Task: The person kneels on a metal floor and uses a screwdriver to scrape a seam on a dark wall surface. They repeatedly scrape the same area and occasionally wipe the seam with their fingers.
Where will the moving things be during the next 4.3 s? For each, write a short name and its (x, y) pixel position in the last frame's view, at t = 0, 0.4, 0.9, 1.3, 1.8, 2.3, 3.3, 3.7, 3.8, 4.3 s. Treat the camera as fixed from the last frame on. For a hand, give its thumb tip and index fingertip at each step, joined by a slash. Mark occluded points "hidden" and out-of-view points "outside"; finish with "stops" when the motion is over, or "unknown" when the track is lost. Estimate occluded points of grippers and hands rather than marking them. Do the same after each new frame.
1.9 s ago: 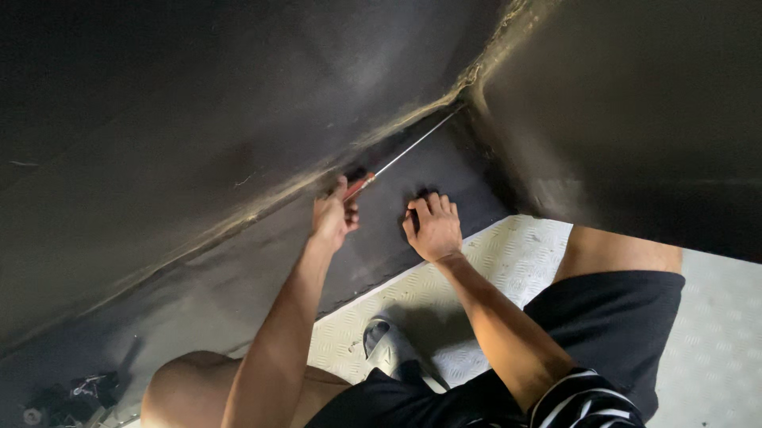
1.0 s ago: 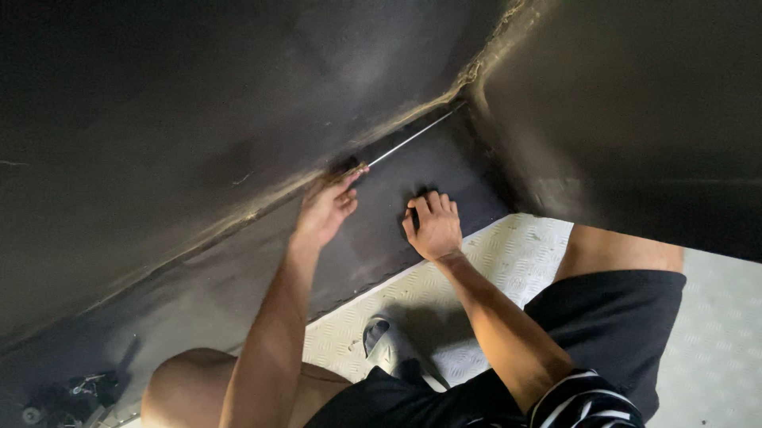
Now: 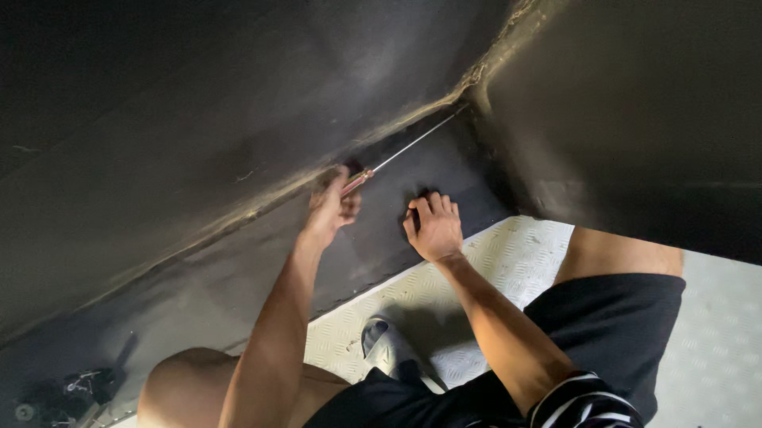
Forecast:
long screwdriver with red handle: (396, 155) (393, 156) (363, 177) (368, 201) (374, 231) stops
left hand: (343, 178)/(350, 187) (350, 178)/(350, 186) (331, 195)/(315, 213) (416, 161)/(405, 152) (464, 117)/(456, 116) (461, 124)/(459, 127) (474, 132)/(477, 130) (469, 121)/(456, 106) stops
right hand: (408, 216)/(413, 207) (409, 217)/(413, 208) (407, 218)/(411, 210) (419, 233)/(438, 205) (430, 244)/(446, 207) (440, 231)/(446, 206) (432, 229)/(446, 207) stops

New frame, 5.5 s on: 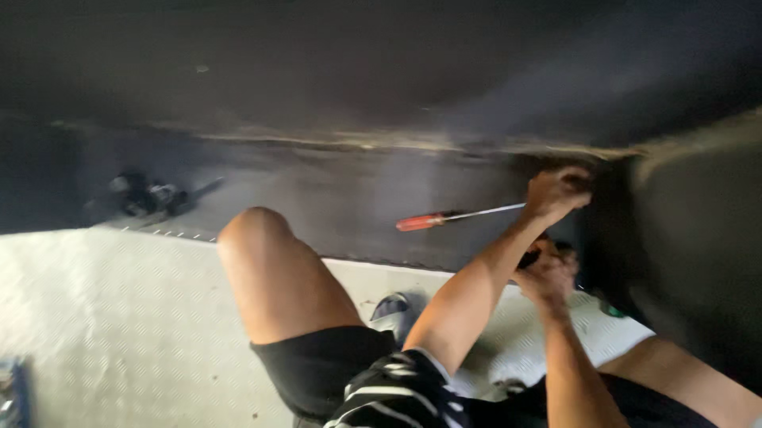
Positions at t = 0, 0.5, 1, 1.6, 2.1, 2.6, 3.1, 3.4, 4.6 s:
long screwdriver with red handle: (468, 215) (468, 215) (468, 215) (500, 210) (524, 217) (513, 240) (517, 260) (515, 260) (510, 257)
left hand: (586, 195)/(581, 175) (246, 172)/(242, 171) (375, 163)/(373, 161) (472, 216)/(473, 214) (504, 222)/(504, 220) (481, 251)/(500, 239) (484, 268)/(479, 257) stops
right hand: (501, 267)/(534, 245) (490, 282)/(527, 259) (494, 279)/(530, 254) (480, 265)/(515, 240) (482, 265)/(519, 239) (491, 253)/(512, 236) (547, 263)/(550, 270) (547, 262)/(547, 267) (552, 261)/(553, 265)

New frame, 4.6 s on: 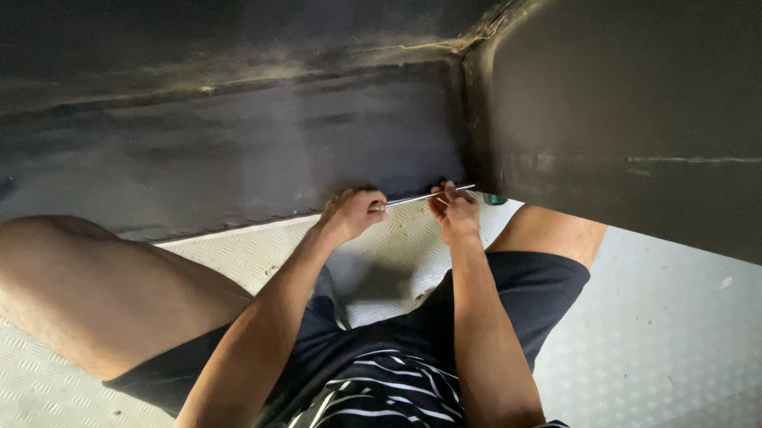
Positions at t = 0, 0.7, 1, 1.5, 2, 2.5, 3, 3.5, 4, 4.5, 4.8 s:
long screwdriver with red handle: (406, 200) (406, 192) (407, 194) (419, 189) (419, 189) (421, 192) (426, 191) (429, 194) (437, 194) (436, 189) (431, 186)
left hand: (387, 216)/(383, 205) (388, 202)/(370, 194) (388, 197)/(367, 220) (365, 156)/(374, 167) (372, 158)/(384, 172) (364, 154)/(384, 173) (355, 146)/(385, 167) (350, 133)/(385, 156) (357, 141)/(388, 161) (363, 142)/(391, 164) (346, 130)/(376, 145)
right hand: (450, 184)/(452, 188) (453, 177)/(454, 184) (454, 176)/(448, 181) (399, 178)/(391, 185) (394, 170)/(387, 178) (381, 217)/(388, 200) (356, 211)/(363, 194) (357, 205)/(361, 187) (361, 219)/(364, 210) (376, 220)/(374, 213) (364, 205)/(364, 191)

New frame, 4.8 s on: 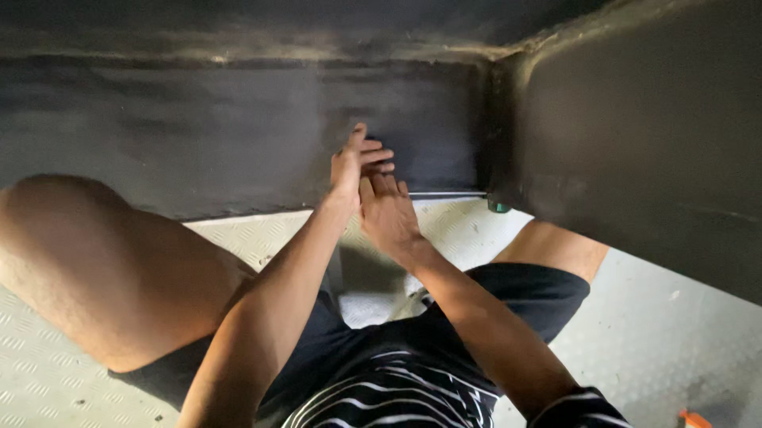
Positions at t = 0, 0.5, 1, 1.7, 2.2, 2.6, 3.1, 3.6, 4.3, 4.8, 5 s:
long screwdriver with red handle: (420, 194) (423, 190) (419, 193) (426, 194) (423, 195) (418, 193) (415, 188) (417, 193) (410, 206) (402, 215) (403, 210)
left hand: (359, 130)/(379, 149) (371, 129)/(384, 146) (372, 126)/(385, 150) (381, 134)/(387, 151) (378, 132)/(384, 152) (375, 129)/(384, 146) (373, 122)/(382, 142) (375, 129)/(379, 140) (388, 215)/(374, 197) (391, 221)/(375, 225) (395, 218)/(366, 232)
right hand: (367, 207)/(369, 193) (362, 188)/(371, 172) (351, 198)/(357, 189) (361, 211)/(360, 200) (361, 198)/(360, 191) (359, 198)/(363, 180) (354, 190)/(362, 164) (359, 197)/(364, 188) (397, 218)/(411, 201) (395, 206)/(389, 216) (395, 207)/(388, 215)

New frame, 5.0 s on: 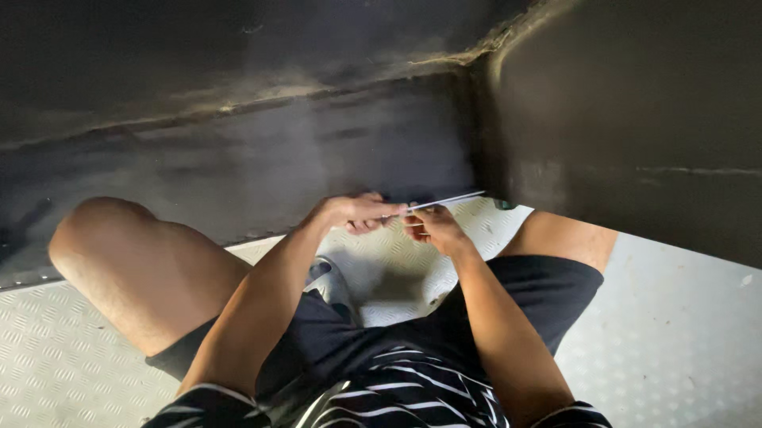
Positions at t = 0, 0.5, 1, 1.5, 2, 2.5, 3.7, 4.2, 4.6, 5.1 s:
left hand: (404, 212)/(379, 229) (391, 207)/(387, 185) (398, 224)/(385, 214) (396, 210)/(385, 229) (391, 216)/(383, 207) (397, 222)/(384, 228) (397, 216)/(386, 205) stops

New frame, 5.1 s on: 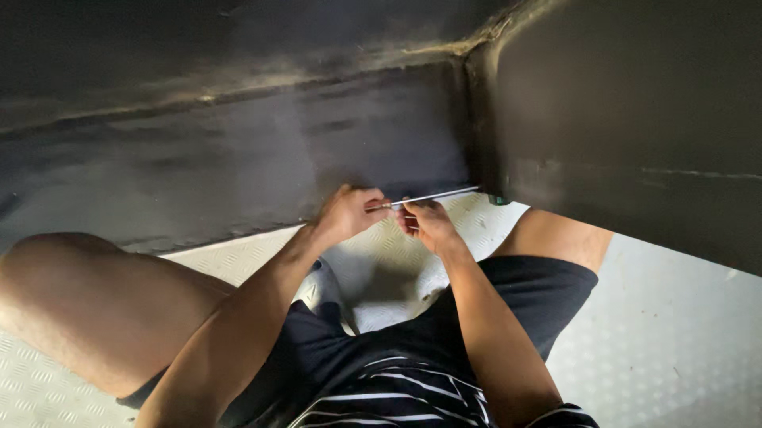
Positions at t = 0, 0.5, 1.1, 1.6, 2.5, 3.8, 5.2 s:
left hand: (390, 214)/(378, 209) (393, 211)/(380, 217) (393, 203)/(385, 220) (334, 153)/(356, 171) (330, 144)/(352, 155) (342, 149)/(368, 171) (333, 139)/(362, 151)
right hand: (404, 199)/(399, 208) (405, 200)/(404, 210) (395, 219)/(410, 236) (351, 219)/(351, 206) (346, 211)/(351, 199) (356, 225)/(351, 212) (345, 216)/(342, 203)

